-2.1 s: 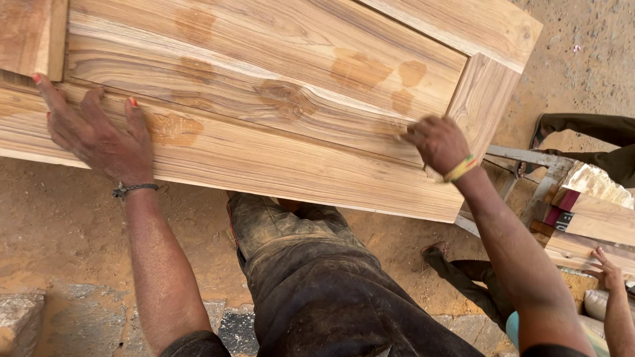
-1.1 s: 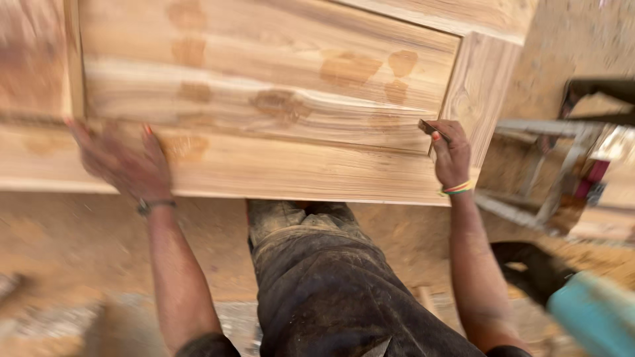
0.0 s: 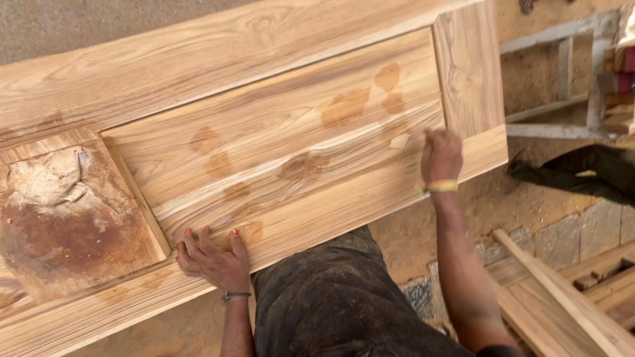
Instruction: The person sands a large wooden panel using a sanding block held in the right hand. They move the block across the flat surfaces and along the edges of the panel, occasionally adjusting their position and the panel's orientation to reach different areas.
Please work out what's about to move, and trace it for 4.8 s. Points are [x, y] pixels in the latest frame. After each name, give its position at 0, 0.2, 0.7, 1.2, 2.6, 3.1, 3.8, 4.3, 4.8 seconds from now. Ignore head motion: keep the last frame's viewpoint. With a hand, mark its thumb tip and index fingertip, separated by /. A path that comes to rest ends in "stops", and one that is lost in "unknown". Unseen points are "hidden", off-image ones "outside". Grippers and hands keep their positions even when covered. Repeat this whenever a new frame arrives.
small metal putty scraper: [430, 135] [410, 134] [413, 139] [383, 150] [474, 169] [485, 175] [389, 162] [390, 165] [363, 164]
square wooden board with putty: [77, 216] [77, 216] [77, 216] [77, 216] [94, 201] [157, 183] [212, 178] [214, 168] [234, 169]
left hand: [232, 229]/[205, 229] [227, 230]/[201, 229] [229, 230]/[203, 229] [230, 231]/[203, 230] [52, 243]/[23, 251] [126, 217]/[100, 220] [197, 213]/[158, 213] [179, 203]/[160, 203] [191, 207]/[153, 202]
right hand: [424, 136]/[422, 134] [414, 134]/[413, 127] [420, 142]/[410, 132] [387, 152]/[384, 145] [484, 170]/[484, 164] [494, 176]/[490, 169] [392, 169]/[385, 164] [400, 166]/[387, 166] [372, 164]/[357, 168]

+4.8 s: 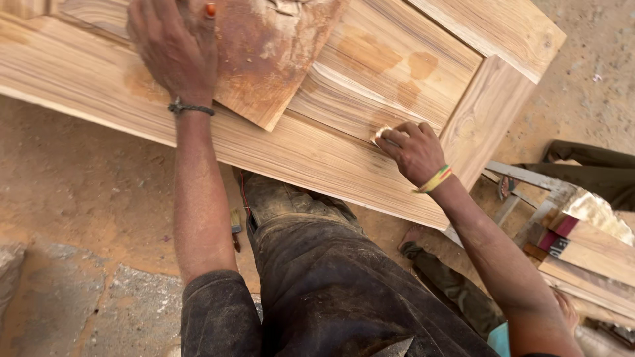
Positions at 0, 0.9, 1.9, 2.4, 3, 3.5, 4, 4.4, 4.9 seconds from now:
small metal putty scraper: [383, 136] [397, 133] [469, 168] [475, 120] [477, 186] [404, 192] [426, 188] [438, 191] [433, 198]
square wooden board with putty: [260, 45] [253, 40] [265, 29] [271, 23] [252, 1] outside [258, 6] [259, 11] [265, 26]
left hand: [209, 16]/outside [201, 6]/outside [227, 27]/outside [221, 21]/outside [195, 0]/outside [200, 15]/[170, 14] [217, 21]/[181, 20] [217, 25]/[171, 3] [226, 38]/[185, 23]
right hand: [391, 141]/[374, 137] [404, 131]/[393, 130] [475, 176]/[469, 166] [483, 128]/[477, 119] [473, 186]/[479, 178] [400, 200]/[404, 188] [425, 193]/[428, 187] [435, 194]/[439, 185] [433, 204]/[438, 190]

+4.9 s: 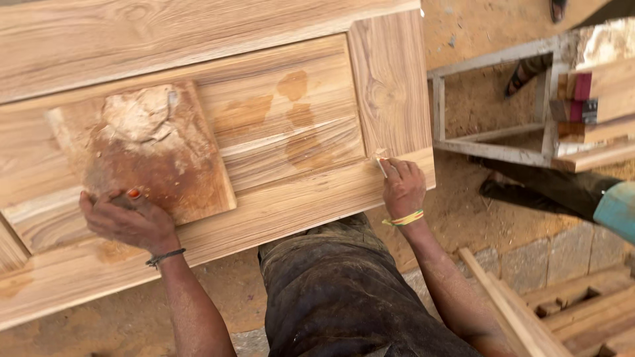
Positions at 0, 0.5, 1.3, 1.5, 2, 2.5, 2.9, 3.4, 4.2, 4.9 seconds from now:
small metal putty scraper: [384, 167] [367, 169] [374, 161] [373, 179] [391, 163] [381, 164] [411, 169] [404, 175] [327, 127] [344, 185]
square wooden board with putty: [147, 159] [166, 161] [153, 162] [153, 165] [152, 165] [152, 161] [161, 166] [172, 168] [185, 144] [185, 144]
left hand: [126, 192]/[107, 191] [160, 198]/[127, 200] [146, 207]/[124, 209] [143, 206]/[103, 204] [143, 208]/[104, 211] [144, 210]/[107, 209] [149, 210]/[131, 213] [157, 207]/[131, 208] [264, 249]/[251, 254] [331, 251]/[325, 258]
right hand: [388, 170]/[383, 157] [372, 173]/[364, 163] [381, 173]/[371, 167] [377, 182]/[369, 177] [394, 169]/[386, 167] [395, 170]/[384, 161] [412, 173]/[401, 166] [415, 176]/[403, 163] [337, 127]/[320, 125] [359, 181]/[344, 187]

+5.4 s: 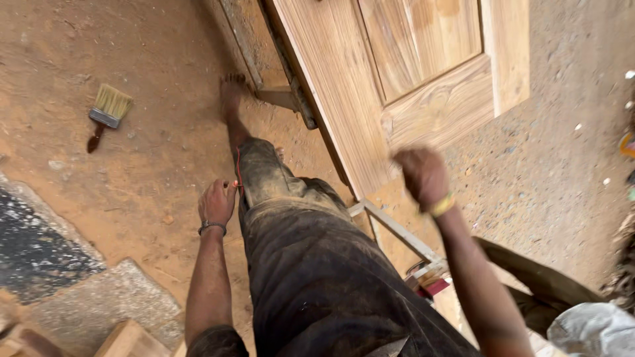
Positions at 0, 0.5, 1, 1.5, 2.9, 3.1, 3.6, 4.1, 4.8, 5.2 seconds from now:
small metal putty scraper: [397, 159] [380, 116] [379, 170] [381, 182] [364, 157] [380, 149] [356, 154] [341, 128] [334, 132] [387, 106]
left hand: [235, 184]/[225, 184] [233, 179]/[228, 181] [233, 176]/[228, 178] [231, 184]/[228, 182] [199, 122]/[190, 122] [196, 117]/[189, 119] [194, 121]/[186, 122] stops
right hand: [409, 164]/[392, 158] [385, 115]/[376, 117] [384, 174]/[376, 171] [391, 187]/[383, 178] [371, 161]/[365, 156] [379, 156]/[382, 146] [358, 158]/[355, 152] [342, 134]/[342, 117] [341, 134]/[335, 125] [387, 109]/[383, 104]

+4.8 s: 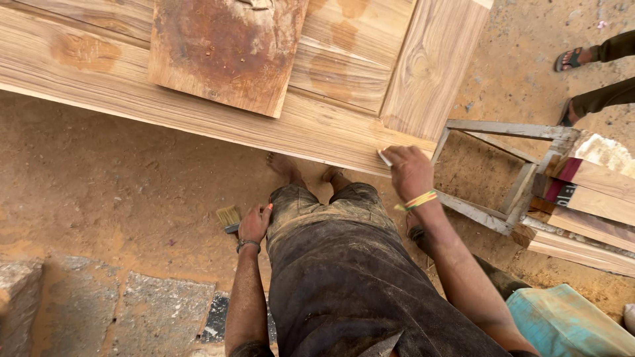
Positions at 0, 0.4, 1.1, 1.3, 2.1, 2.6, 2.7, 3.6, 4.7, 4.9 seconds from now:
small metal putty scraper: [385, 157] [416, 113] [413, 158] [389, 168] [410, 175] [417, 179] [422, 177] [433, 81] [397, 26] [360, 15]
square wooden board with putty: [226, 46] [226, 46] [226, 46] [226, 46] [226, 46] [226, 46] [226, 46] [226, 46] [265, 40] [261, 43]
left hand: [270, 206]/[264, 209] [271, 207]/[264, 210] [269, 203]/[262, 206] [269, 205]/[261, 207] [272, 206]/[262, 206] [274, 207]/[265, 209] [276, 207]/[267, 209] [231, 105]/[218, 106] [215, 81]/[194, 71] [216, 81]/[192, 72]
right hand: [392, 156]/[382, 151] [418, 114]/[412, 112] [417, 163]/[414, 156] [390, 169]/[388, 163] [412, 177]/[412, 170] [419, 179]/[414, 175] [421, 177]/[418, 174] [435, 78]/[432, 71] [397, 25]/[395, 16] [358, 17]/[352, 7]

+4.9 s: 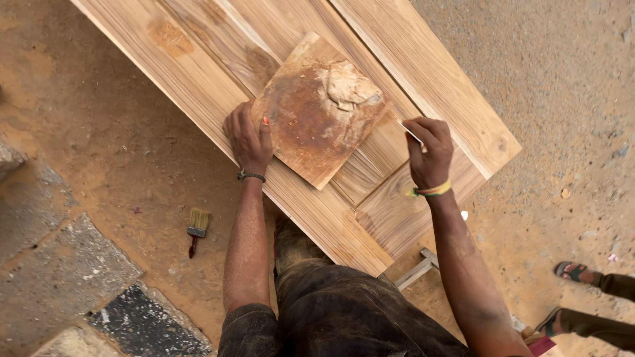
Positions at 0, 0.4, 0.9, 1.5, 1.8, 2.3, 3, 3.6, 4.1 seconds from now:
small metal putty scraper: [410, 132] [350, 122] [349, 127] [462, 171] [506, 175] [488, 152] [490, 152] [499, 161] [500, 173]
square wooden board with putty: [317, 111] [317, 115] [322, 116] [331, 123] [338, 125] [344, 124] [340, 122] stops
left hand: [265, 117]/[250, 99] [268, 120]/[250, 103] [269, 121]/[251, 102] [290, 125]/[274, 109] [305, 130]/[286, 112] [312, 129]/[292, 111] [311, 125]/[288, 108] stops
right hand: [407, 132]/[406, 123] [356, 132]/[344, 117] [355, 130]/[348, 127] [478, 174]/[471, 165] [511, 181]/[513, 170] [488, 160]/[486, 147] [493, 157]/[491, 151] [499, 166]/[499, 156] [503, 186]/[501, 174]

